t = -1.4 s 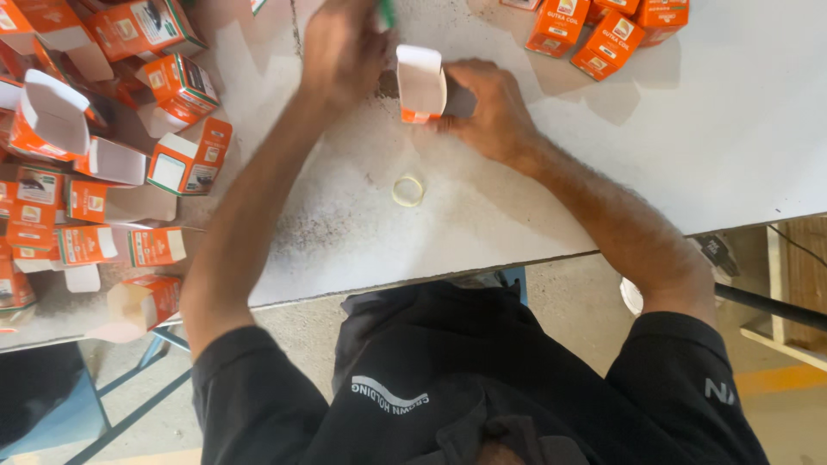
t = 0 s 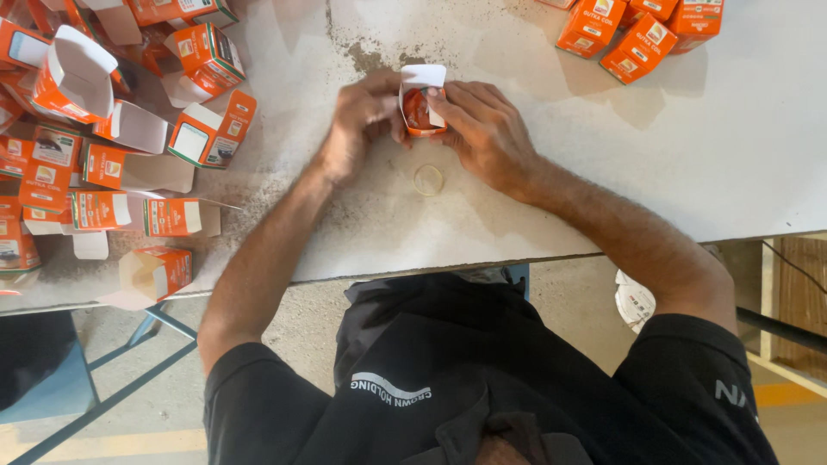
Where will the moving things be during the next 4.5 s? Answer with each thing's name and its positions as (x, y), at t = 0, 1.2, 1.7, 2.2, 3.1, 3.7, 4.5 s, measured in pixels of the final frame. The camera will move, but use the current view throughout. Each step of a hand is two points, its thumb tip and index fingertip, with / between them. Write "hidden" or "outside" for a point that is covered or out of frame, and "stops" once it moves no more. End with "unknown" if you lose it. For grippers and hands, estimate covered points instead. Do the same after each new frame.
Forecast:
orange cardboard box: (424, 106) (439, 97) (623, 47) hidden hidden hidden hidden
orange cardboard box: hidden hidden (419, 91) (426, 116) (416, 114) (411, 114) (418, 121)
left hand: (404, 105)/(420, 91) (382, 138)/(386, 106) (395, 129)/(414, 106) (342, 7)/outside (424, 138)/(424, 123) (413, 104)/(409, 90) (423, 148)/(422, 108)
right hand: (434, 140)/(432, 94) (438, 116)/(447, 60) (458, 137)/(426, 80) (437, 148)/(435, 88) (428, 156)/(426, 102) (428, 146)/(417, 100) (428, 141)/(443, 105)

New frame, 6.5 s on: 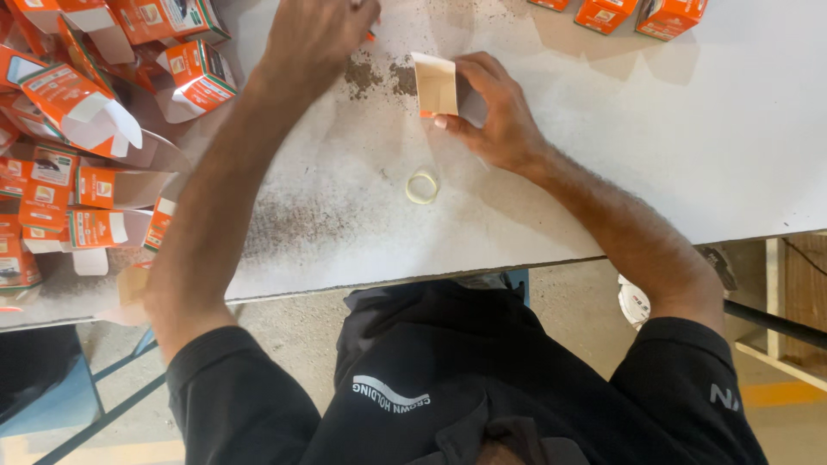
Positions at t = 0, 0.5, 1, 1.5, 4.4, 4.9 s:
orange cardboard box: (435, 89) (432, 106) (426, 98) (414, 111) (722, 26) (722, 26)
orange plastic packet: hidden hidden hidden hidden (380, 15) (432, 103)
right hand: (438, 123)/(448, 67) (428, 145)/(432, 100) (424, 144)/(431, 93) (434, 139)/(419, 99) (440, 124)/(450, 64) (438, 125)/(433, 73)

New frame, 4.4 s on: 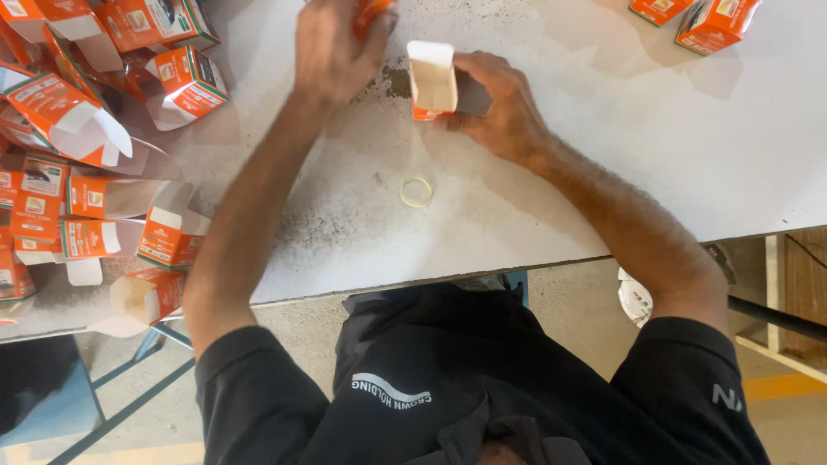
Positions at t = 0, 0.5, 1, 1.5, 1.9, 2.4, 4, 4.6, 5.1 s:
orange cardboard box: (433, 85) (420, 91) (416, 92) (411, 93) (416, 98) (414, 97) hidden hidden hidden
orange cardboard box: hidden hidden hidden hidden hidden hidden hidden (491, 5) (429, 93)
orange plastic packet: (372, 15) (427, 104) (414, 95) (405, 95) (412, 99) (414, 99) hidden hidden hidden
left hand: (375, 20)/(364, 4) (438, 133)/(432, 92) (408, 96)/(391, 62) (389, 91)/(407, 82) (406, 87)/(413, 74) (390, 83)/(400, 76) unknown
right hand: (435, 125)/(444, 64) (433, 126)/(426, 73) (425, 133)/(430, 71) (430, 127)/(414, 82) (425, 123)/(432, 96) (424, 127)/(436, 102) unknown

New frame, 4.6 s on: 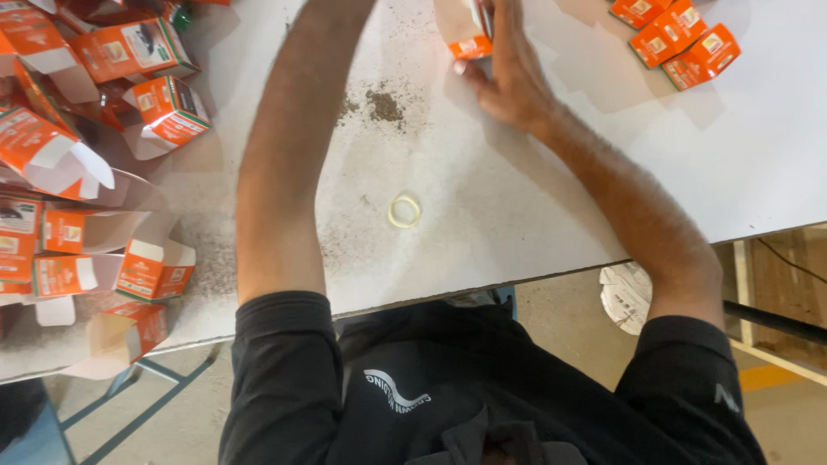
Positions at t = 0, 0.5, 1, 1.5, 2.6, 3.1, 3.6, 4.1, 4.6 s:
orange cardboard box: (467, 31) (410, 114) (407, 113) (408, 114) (405, 120) (407, 118) (451, 65) hidden hidden
orange cardboard box: hidden hidden hidden hidden hidden hidden hidden (429, 90) (415, 111)
orange plastic packet: hidden (344, 89) (413, 129) (412, 125) (402, 124) hidden hidden hidden hidden
right hand: (460, 60)/outside (419, 148)/(427, 96) (418, 151)/(419, 101) (412, 157)/(416, 98) (420, 145)/(425, 123) (420, 140)/(436, 113) (435, 99)/(449, 42) (423, 117)/(426, 57) (422, 140)/(418, 88)

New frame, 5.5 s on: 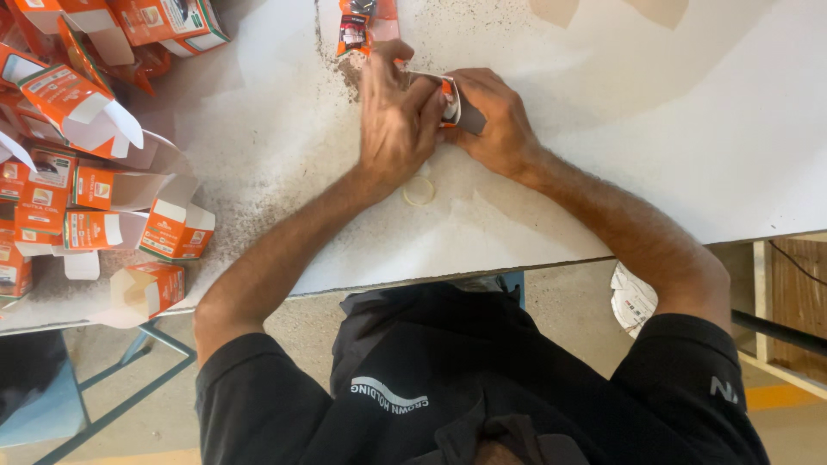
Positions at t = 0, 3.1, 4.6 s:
orange cardboard box: hidden (450, 75) (428, 102)
orange plastic packet: (367, 26) (366, 29) (433, 110)
left hand: (442, 95)/(433, 83) (368, 44)/outside (424, 99)/(414, 87)
right hand: (438, 135)/(441, 82) (444, 110)/(469, 46) (434, 140)/(444, 79)

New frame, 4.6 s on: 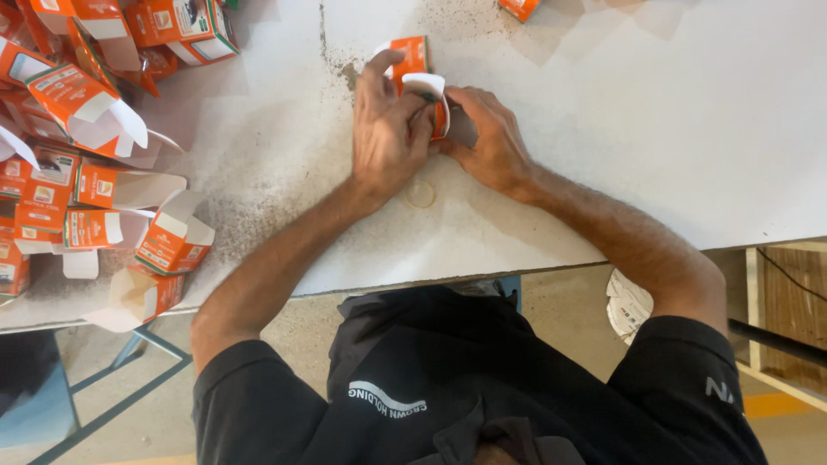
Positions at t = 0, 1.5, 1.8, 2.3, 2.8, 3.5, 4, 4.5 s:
orange cardboard box: (429, 108) (429, 114) (439, 109) (650, 33) stops
orange cardboard box: (407, 57) (407, 57) (407, 57) (472, 86) (445, 106) (439, 103) stops
left hand: (425, 106)/(416, 93) (433, 140)/(420, 128) (434, 136)/(422, 113) (444, 85)/(467, 63) unknown
right hand: (434, 146)/(445, 87) (431, 140)/(451, 98) (440, 127)/(450, 78) (463, 104)/(474, 47) (446, 132)/(451, 84) (433, 139)/(445, 97) (439, 139)/(448, 85) (440, 133)/(442, 99)

